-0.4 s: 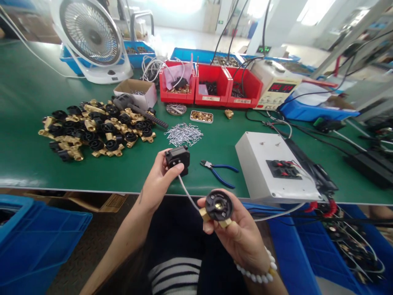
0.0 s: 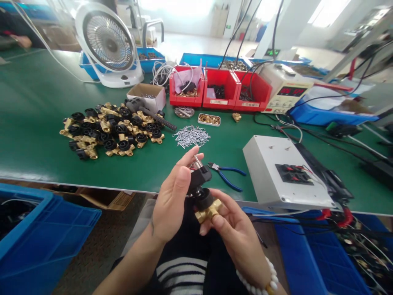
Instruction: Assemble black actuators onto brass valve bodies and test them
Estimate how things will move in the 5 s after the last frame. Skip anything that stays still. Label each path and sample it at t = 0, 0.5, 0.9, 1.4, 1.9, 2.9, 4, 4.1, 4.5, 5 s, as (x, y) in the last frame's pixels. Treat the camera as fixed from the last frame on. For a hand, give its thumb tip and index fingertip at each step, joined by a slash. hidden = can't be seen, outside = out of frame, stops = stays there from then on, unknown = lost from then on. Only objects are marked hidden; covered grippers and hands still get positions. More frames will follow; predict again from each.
brass valve body with black collar: (207, 206) (210, 203) (215, 200) (230, 219) (191, 178) (193, 181) (193, 182) (193, 182) (193, 183) (199, 199)
black actuator with white cable: (198, 177) (204, 179) (208, 173) (222, 185) (183, 165) (186, 167) (187, 167) (187, 167) (186, 167) (190, 176)
small silver metal pin: hidden hidden hidden hidden hidden hidden hidden hidden (199, 139) (194, 179)
left hand: (184, 165)/(195, 149) (202, 182)/(201, 153) (216, 207)/(198, 164) (232, 224)/(210, 178) (192, 183)/(177, 163) (195, 188)/(178, 162) (194, 189)/(179, 162) (194, 189)/(179, 161) (193, 188)/(179, 162) (202, 202)/(184, 166)
right hand: (214, 212)/(207, 190) (212, 205)/(210, 186) (234, 194)/(218, 184) (251, 169)/(225, 169) (206, 145)/(203, 141) (203, 147)/(198, 141) (201, 134)/(195, 131) (200, 133)/(196, 132) (199, 132)/(201, 134) (199, 174)/(200, 173)

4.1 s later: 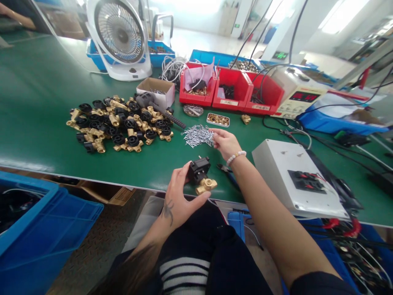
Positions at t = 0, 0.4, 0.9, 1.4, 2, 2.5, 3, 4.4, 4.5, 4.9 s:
brass valve body with black collar: (206, 184) (206, 185) (219, 203) (225, 211) (210, 191) (210, 187) (210, 189) stops
black actuator with white cable: (200, 168) (199, 168) (209, 179) (216, 182) (205, 173) (206, 171) (206, 172) (209, 172) stops
blue-handled cutting pliers: (228, 173) (228, 173) hidden hidden (232, 175) (274, 153) hidden (316, 149) (320, 156) (244, 174)
small silver metal pin: hidden (212, 140) (215, 183) (218, 193) hidden hidden hidden hidden hidden hidden
left hand: (207, 191)/(192, 162) (206, 191)/(192, 162) (221, 207)/(202, 168) (227, 215)/(207, 171) (213, 196)/(199, 166) (212, 193)/(200, 162) (211, 194)/(201, 163) (212, 196)/(204, 164) stops
right hand: (211, 134)/(207, 132) (212, 133)/(214, 135) (222, 178)/(222, 178) (226, 187)/(226, 191) (227, 178)/(237, 161) (261, 166)/(240, 169) unknown

